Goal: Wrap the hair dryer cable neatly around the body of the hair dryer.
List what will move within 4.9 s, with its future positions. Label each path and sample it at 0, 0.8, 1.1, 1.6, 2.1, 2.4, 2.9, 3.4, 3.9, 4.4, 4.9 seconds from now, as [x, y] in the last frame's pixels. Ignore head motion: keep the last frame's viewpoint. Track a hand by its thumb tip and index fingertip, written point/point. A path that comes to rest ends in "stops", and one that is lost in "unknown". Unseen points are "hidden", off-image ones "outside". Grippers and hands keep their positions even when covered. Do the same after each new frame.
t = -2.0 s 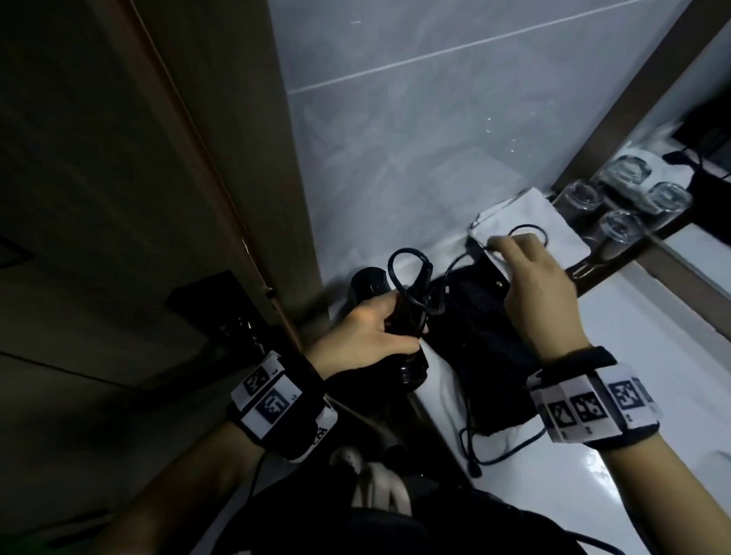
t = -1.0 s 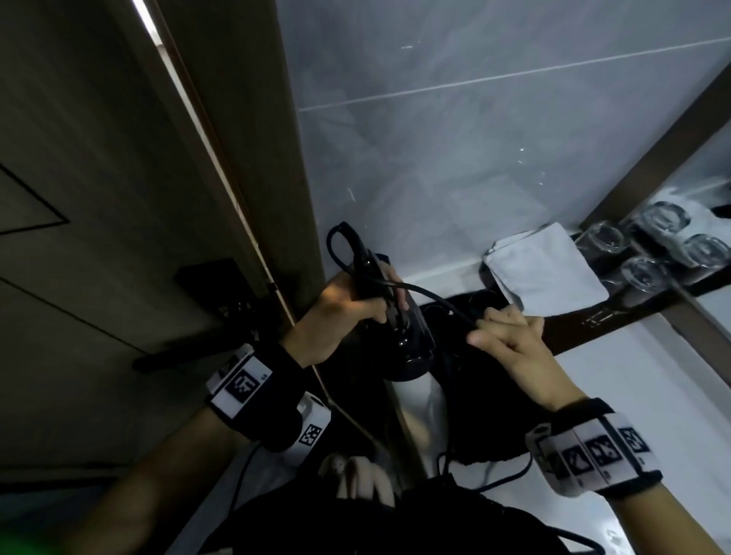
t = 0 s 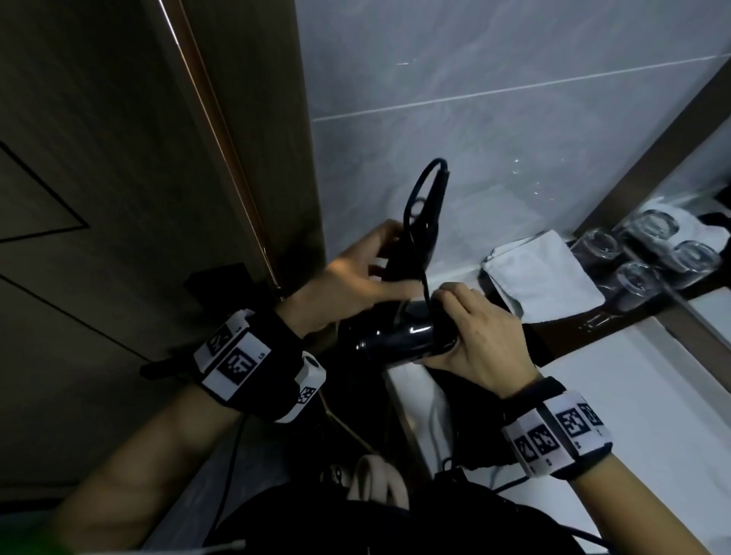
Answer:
black corded hair dryer: [400, 315] [393, 331] [392, 329] [400, 342] [386, 307] [407, 333] [401, 357] [399, 334] [399, 332] [387, 321] [409, 356]
left hand: [418, 286]/[424, 244] [410, 314]/[389, 277] [419, 286]/[413, 289] [400, 356]/[400, 325] [398, 321]/[376, 299] [427, 350]/[419, 322] [385, 362]/[393, 327] [415, 357]/[394, 329] [439, 360]/[422, 329] [415, 341]/[416, 314] [394, 362]/[405, 318]
right hand: [409, 359]/[434, 309] [470, 308]/[444, 314] [437, 286]/[449, 310] [447, 267]/[478, 293] [432, 339]/[412, 347] [430, 348]/[436, 371] [431, 298]/[441, 332] [408, 362]/[419, 391] [427, 350]/[433, 360] [462, 333]/[486, 361] [436, 307]/[456, 340]

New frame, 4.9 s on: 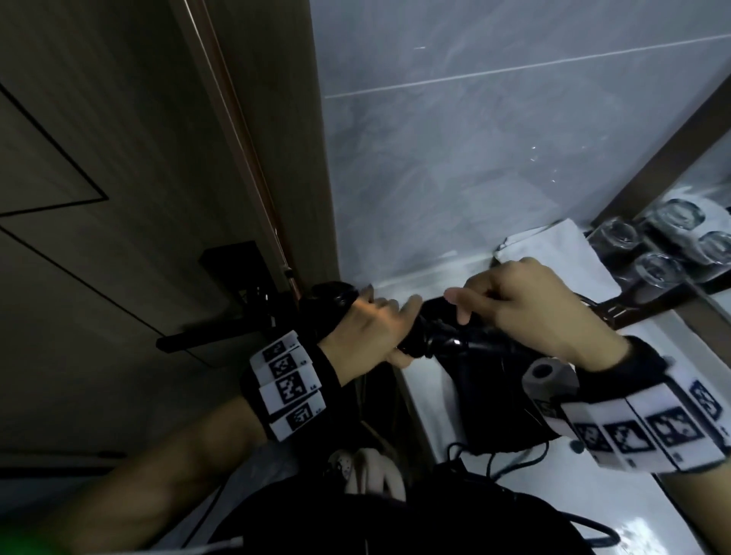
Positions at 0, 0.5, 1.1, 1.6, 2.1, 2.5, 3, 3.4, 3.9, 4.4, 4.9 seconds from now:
black corded hair dryer: [416, 336] [406, 304] [405, 319] [385, 299] [401, 283] [394, 295] [378, 284] [404, 322] [410, 305] [409, 304] [373, 321]
left hand: [401, 344]/[413, 301] [432, 320]/[414, 290] [424, 352]/[431, 315] [423, 312]/[405, 304] [434, 289]/[419, 274] [429, 307]/[422, 277] [415, 301]/[403, 277] [416, 342]/[405, 313] [443, 327]/[415, 290] [446, 313]/[432, 312] [401, 325]/[389, 338]
right hand: [444, 287]/[462, 321] [432, 337]/[445, 355] [424, 334]/[445, 347] [460, 268]/[453, 263] [478, 252]/[450, 259] [462, 317]/[454, 307] [467, 298]/[467, 316] [436, 260]/[446, 278] [444, 324]/[446, 337] [466, 339]/[470, 351] [531, 305]/[517, 308]

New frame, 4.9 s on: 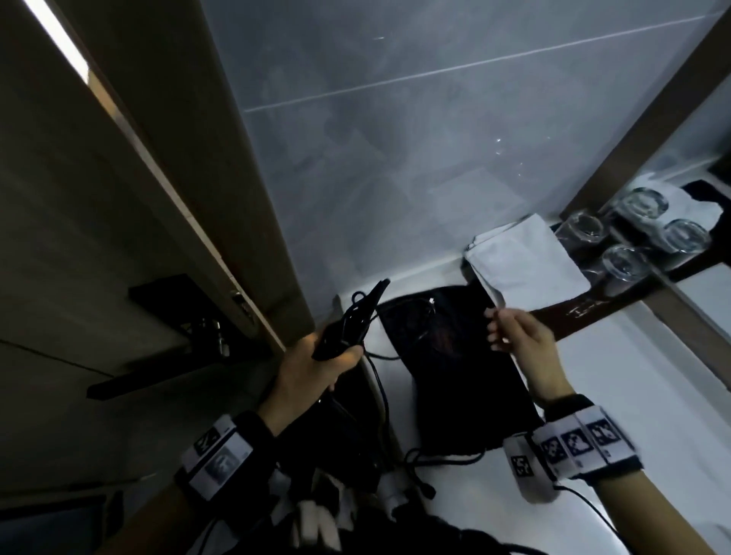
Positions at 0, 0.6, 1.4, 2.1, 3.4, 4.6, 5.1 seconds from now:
black corded hair dryer: [331, 346] [315, 361] [374, 336] [380, 347] [385, 345] [327, 333] [343, 343]
left hand: [360, 348]/[349, 362] [345, 362]/[334, 376] [404, 345]/[406, 328] [411, 351]/[415, 363] [418, 358]/[422, 343] [355, 357]/[359, 329] [375, 364]/[368, 342]
right hand: [499, 312]/[485, 316] [429, 306]/[438, 316] [436, 312]/[447, 286] [440, 279]/[455, 284] [460, 312]/[441, 280] [508, 317]/[506, 323] [437, 314]/[402, 289]

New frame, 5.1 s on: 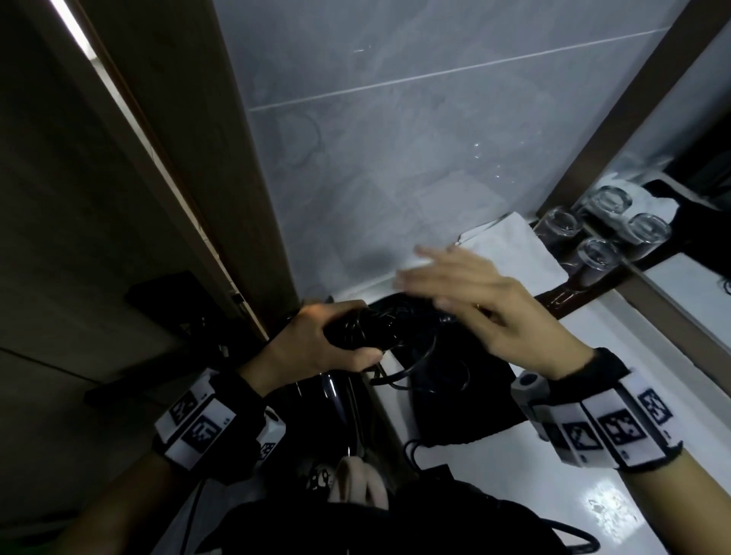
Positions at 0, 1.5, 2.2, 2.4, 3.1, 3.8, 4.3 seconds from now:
black corded hair dryer: [347, 332] [352, 321] [344, 328] [341, 320] [344, 320] [339, 318] [338, 318]
left hand: [381, 350]/[371, 331] [384, 339]/[381, 319] [374, 350]/[365, 341] [373, 336]/[376, 328] [377, 336]/[376, 318] [372, 329]/[364, 320] [371, 328]/[366, 320]
right hand: [437, 298]/[404, 276] [438, 320]/[395, 294] [507, 276]/[518, 277] [484, 298]/[448, 261] [436, 264]/[440, 271] [453, 250]/[433, 253] [429, 270]/[421, 280]

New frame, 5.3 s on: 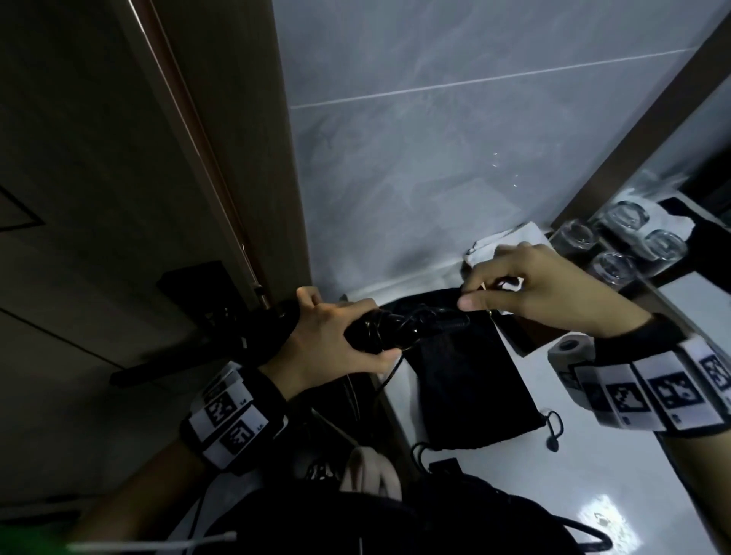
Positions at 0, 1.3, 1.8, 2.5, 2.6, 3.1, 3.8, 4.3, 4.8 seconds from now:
black corded hair dryer: [365, 333] [371, 337] [373, 335] [365, 336] [366, 339] [368, 355] [354, 351] [379, 352] [385, 365]
left hand: [400, 354]/[376, 327] [412, 361]/[395, 327] [413, 356]/[395, 319] [404, 358]/[378, 333] [404, 361]/[378, 335] [405, 385]/[379, 356] [392, 368]/[355, 348] [411, 363]/[379, 353] [415, 384]/[389, 363]
right hand: [459, 303]/[465, 305] [445, 323]/[447, 344] [480, 336]/[447, 289] [456, 326]/[468, 327] [462, 331]/[466, 325] [429, 292]/[430, 295] [431, 312]/[441, 312] [433, 324]/[426, 311] [427, 326]/[413, 333]

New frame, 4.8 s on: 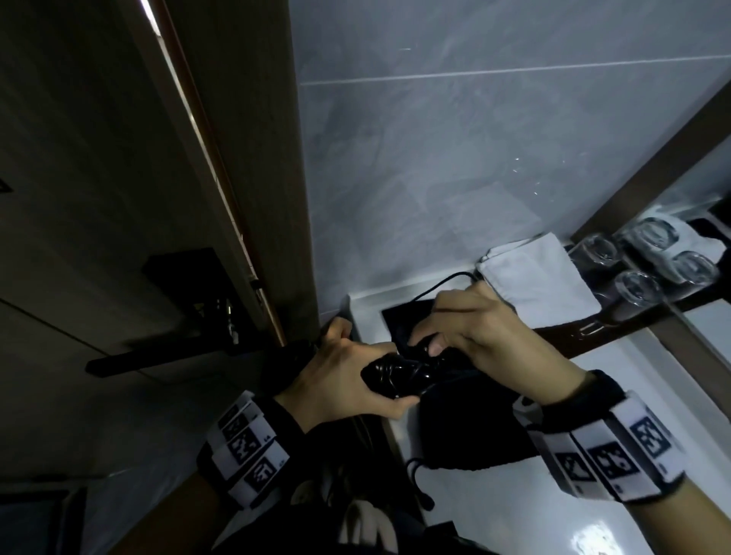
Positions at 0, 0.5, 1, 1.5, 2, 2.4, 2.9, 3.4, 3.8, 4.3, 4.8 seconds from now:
black corded hair dryer: [384, 375] [375, 337] [378, 326] [381, 320] [383, 335] [375, 329] [340, 329] [376, 378] [399, 350] [368, 308] [373, 329]
left hand: [415, 399]/[388, 372] [409, 346]/[372, 332] [419, 331]/[380, 323] [411, 322]/[375, 301] [433, 347]/[411, 337] [417, 332]/[392, 333] [376, 348]/[361, 351] [403, 417]/[384, 361] [439, 378]/[406, 332] [423, 313]/[401, 306] [413, 358]/[407, 340]
right hand: [433, 336]/[417, 343] [442, 329]/[434, 312] [424, 349]/[426, 365] [398, 371]/[410, 367] [411, 348]/[433, 377] [385, 384]/[387, 364] [415, 351]/[432, 361] [396, 307]/[419, 318] [408, 317]/[435, 330] [411, 339]/[425, 374] [434, 342]/[456, 373]

